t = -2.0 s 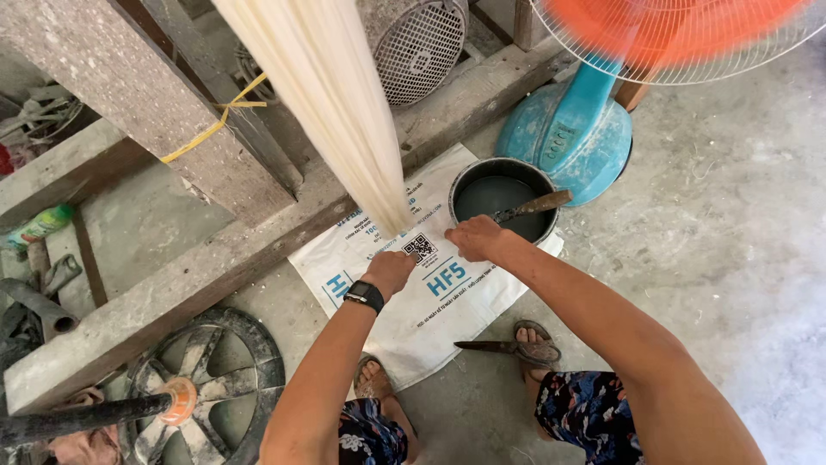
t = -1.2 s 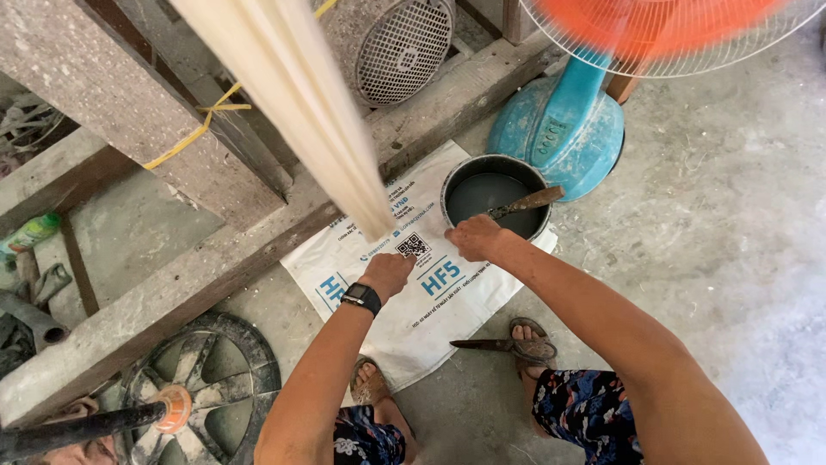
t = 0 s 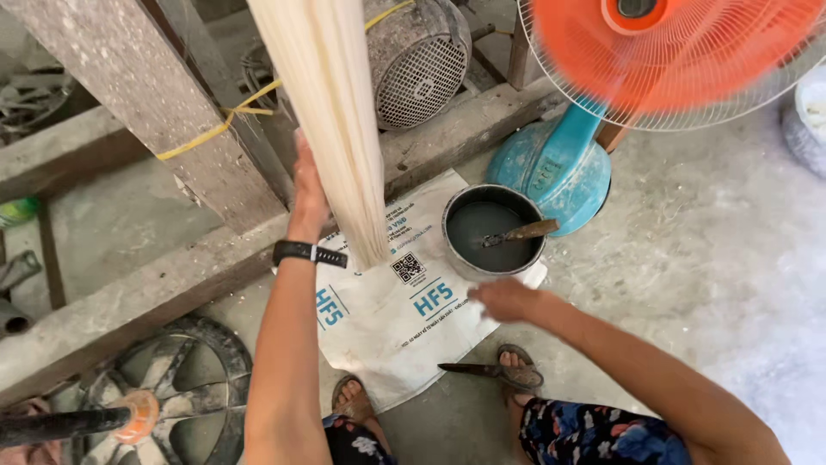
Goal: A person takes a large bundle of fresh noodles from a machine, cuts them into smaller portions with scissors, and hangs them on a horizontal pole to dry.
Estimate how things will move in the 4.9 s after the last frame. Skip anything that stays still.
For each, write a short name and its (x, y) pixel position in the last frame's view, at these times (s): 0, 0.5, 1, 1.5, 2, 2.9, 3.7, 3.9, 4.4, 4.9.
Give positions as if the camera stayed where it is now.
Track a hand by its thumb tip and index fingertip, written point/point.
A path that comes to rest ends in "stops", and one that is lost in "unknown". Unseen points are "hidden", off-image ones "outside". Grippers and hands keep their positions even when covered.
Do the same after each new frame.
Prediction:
large dark metal scissors: (493, 371) (497, 374) (494, 371) (526, 292) (482, 237) (436, 229) (438, 250) (439, 249) (479, 295) (499, 375)
bundle of pale fresh noodles: (351, 194) (399, 195) (390, 244) (368, 259) (379, 275) (359, 299) (365, 320) (373, 317) (383, 313) (466, 303)
left hand: (301, 138)/(318, 129) (371, 170)/(395, 163) (392, 225)/(398, 189) (413, 231)/(401, 213) (414, 245)/(407, 221) (418, 268)/(412, 228) (429, 285)/(412, 242) (426, 282)/(407, 247) (423, 303)/(416, 291) (488, 311)/(484, 308)
right hand: (482, 316)/(470, 300) (516, 400)/(509, 376) (518, 397)/(510, 367) (538, 339)/(543, 319) (501, 298)/(506, 230) (452, 248)/(475, 217) (481, 265)/(479, 239) (483, 254)/(488, 241) (499, 324)/(511, 308) (509, 359)/(508, 318)

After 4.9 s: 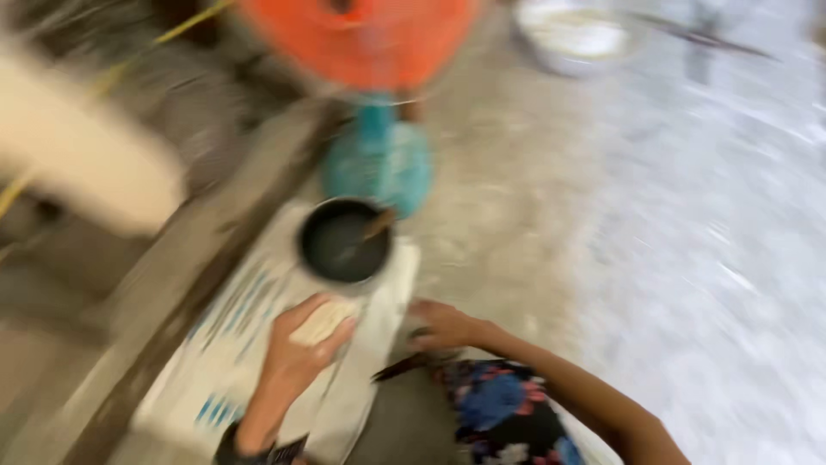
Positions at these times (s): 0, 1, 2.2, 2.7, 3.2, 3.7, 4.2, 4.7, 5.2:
large dark metal scissors: (413, 362) hidden hidden hidden hidden (407, 388) stops
bundle of pale fresh noodles: (320, 329) outside hidden outside outside hidden hidden hidden hidden
bundle of pale fresh noodles: (90, 149) (90, 149) (90, 149) (90, 149) (90, 149) (90, 149) (90, 149) outside (106, 273)
left hand: (353, 321)/(348, 320) (465, 321)/(465, 294) unknown
right hand: (409, 345)/(394, 309) outside unknown

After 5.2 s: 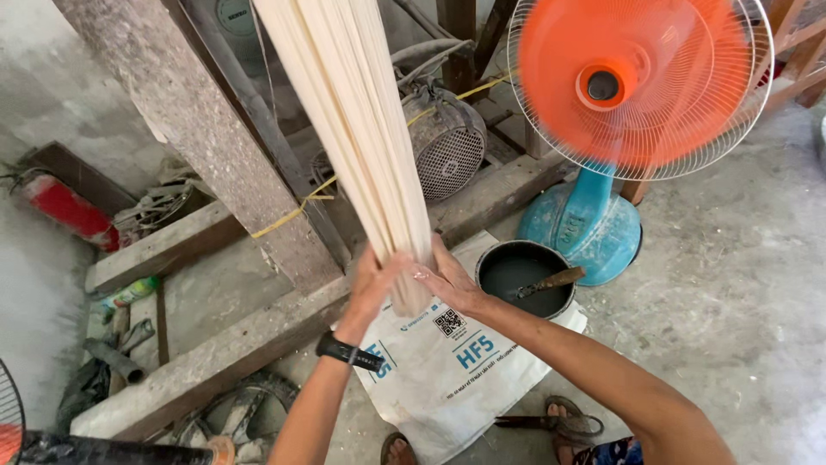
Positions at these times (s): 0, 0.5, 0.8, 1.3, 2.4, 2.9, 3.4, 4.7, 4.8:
bundle of pale fresh noodles: (390, 226) (387, 220) (387, 229) (399, 232) (403, 236) (403, 238) (406, 241) (409, 246) (410, 247)
left hand: (408, 254)/(400, 238) (426, 288)/(409, 269) (421, 301)/(413, 279) (428, 297)/(415, 269) (433, 302)/(422, 276) (433, 305)/(421, 278) (433, 307)/(424, 284) (435, 314)/(427, 299) (436, 314)/(427, 299)
right hand: (407, 265)/(412, 226) (422, 283)/(417, 267) (421, 288)/(415, 284) (427, 291)/(426, 287) (434, 293)/(438, 294) (436, 292)/(440, 294) (434, 293)/(446, 297) (440, 300)/(448, 300) (440, 300)/(446, 299)

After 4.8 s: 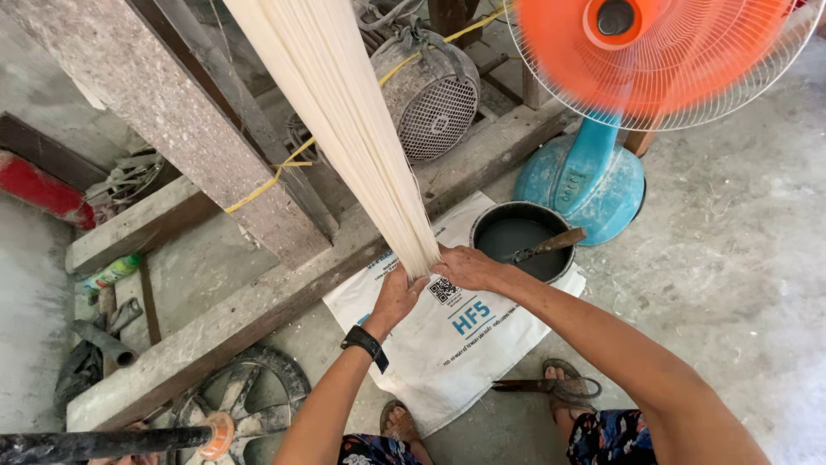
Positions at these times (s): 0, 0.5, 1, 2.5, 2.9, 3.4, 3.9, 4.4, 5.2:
bundle of pale fresh noodles: (398, 209) (396, 211) (397, 213) (402, 220) (403, 222) (405, 223) stops
left hand: (426, 278)/(417, 263) (430, 280)/(420, 266) (430, 282)/(421, 269) (432, 292)/(426, 281) (433, 294)/(425, 286) (437, 295)/(426, 290) (437, 297)/(428, 292) (439, 300)/(429, 298) (441, 302)/(432, 301)
right hand: (430, 264)/(437, 262) (426, 269)/(443, 271) (428, 270)/(439, 267) (439, 276)/(449, 270) (442, 278)/(457, 275) (443, 281)/(456, 274) (448, 284)/(454, 274) (447, 286)/(460, 280) (453, 288)/(464, 282)

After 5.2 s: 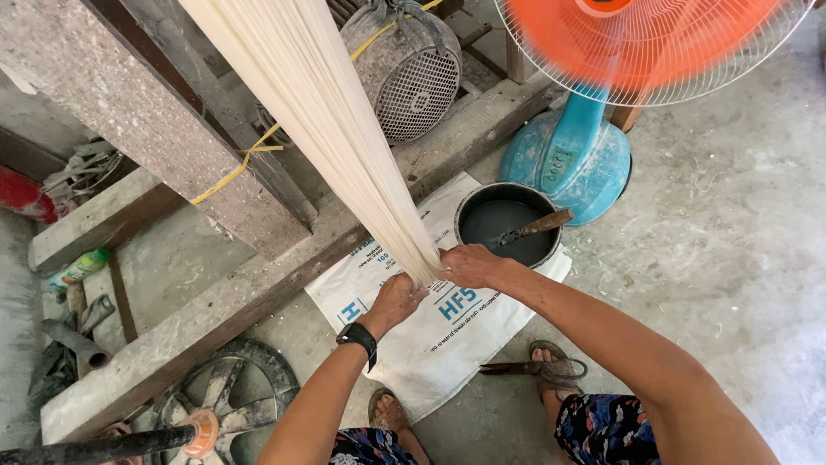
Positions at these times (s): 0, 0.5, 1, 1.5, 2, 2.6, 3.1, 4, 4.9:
large dark metal scissors: (533, 368) (533, 368) (533, 368) (533, 368) (533, 368) (533, 368) (533, 368) (532, 369) (551, 307)
bundle of pale fresh noodles: (388, 213) (389, 218) (391, 219) (390, 219) (393, 222) (391, 207) (344, 166) (372, 210) (381, 255)
left hand: (425, 289)/(416, 288) (425, 293)/(417, 288) (426, 294)/(417, 292) (423, 297)/(419, 291) (427, 300)/(420, 295) (434, 316)/(436, 297) (398, 330)/(396, 314) (313, 148)/(354, 134) (378, 222)/(363, 184)
right hand: (437, 274)/(448, 267) (444, 278)/(443, 260) (445, 280)/(444, 261) (444, 279)/(451, 271) (446, 282)/(457, 274) (455, 290)/(454, 277) (460, 287)/(457, 273) (554, 391)/(546, 374) (573, 347)/(578, 338)

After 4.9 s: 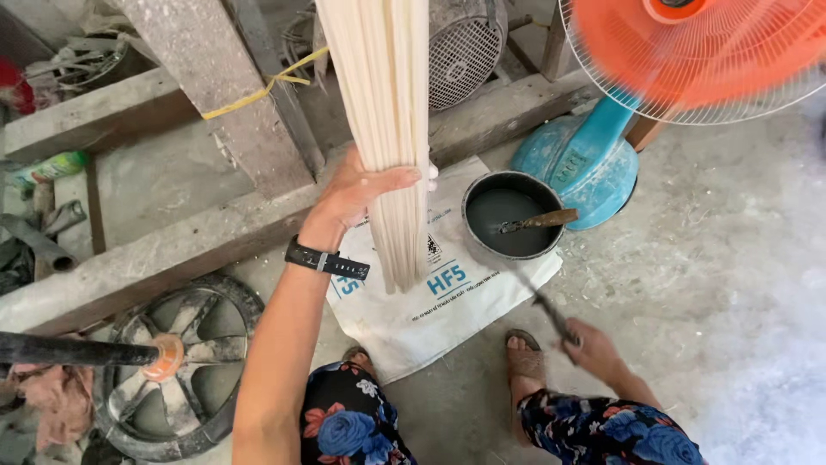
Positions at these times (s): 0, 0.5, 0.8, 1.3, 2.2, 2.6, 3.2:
large dark metal scissors: (545, 305) (534, 202) (485, 192) (438, 182) (431, 213) (424, 229) (477, 285)
bundle of pale fresh noodles: (398, 220) (409, 217) (416, 227) (418, 246) (406, 272) stops
left hand: (419, 180)/(408, 141) (433, 186)/(418, 160) (436, 200)/(425, 169) (437, 219)/(431, 174) (427, 247)/(429, 208) (435, 269)/(429, 212) (430, 279)/(434, 252)
right hand: (554, 347)/(559, 339) (544, 265)/(557, 213) (517, 259)/(533, 180) (481, 210)/(506, 171) (499, 229)/(504, 202) (479, 239)/(494, 212) (502, 312)/(520, 295)

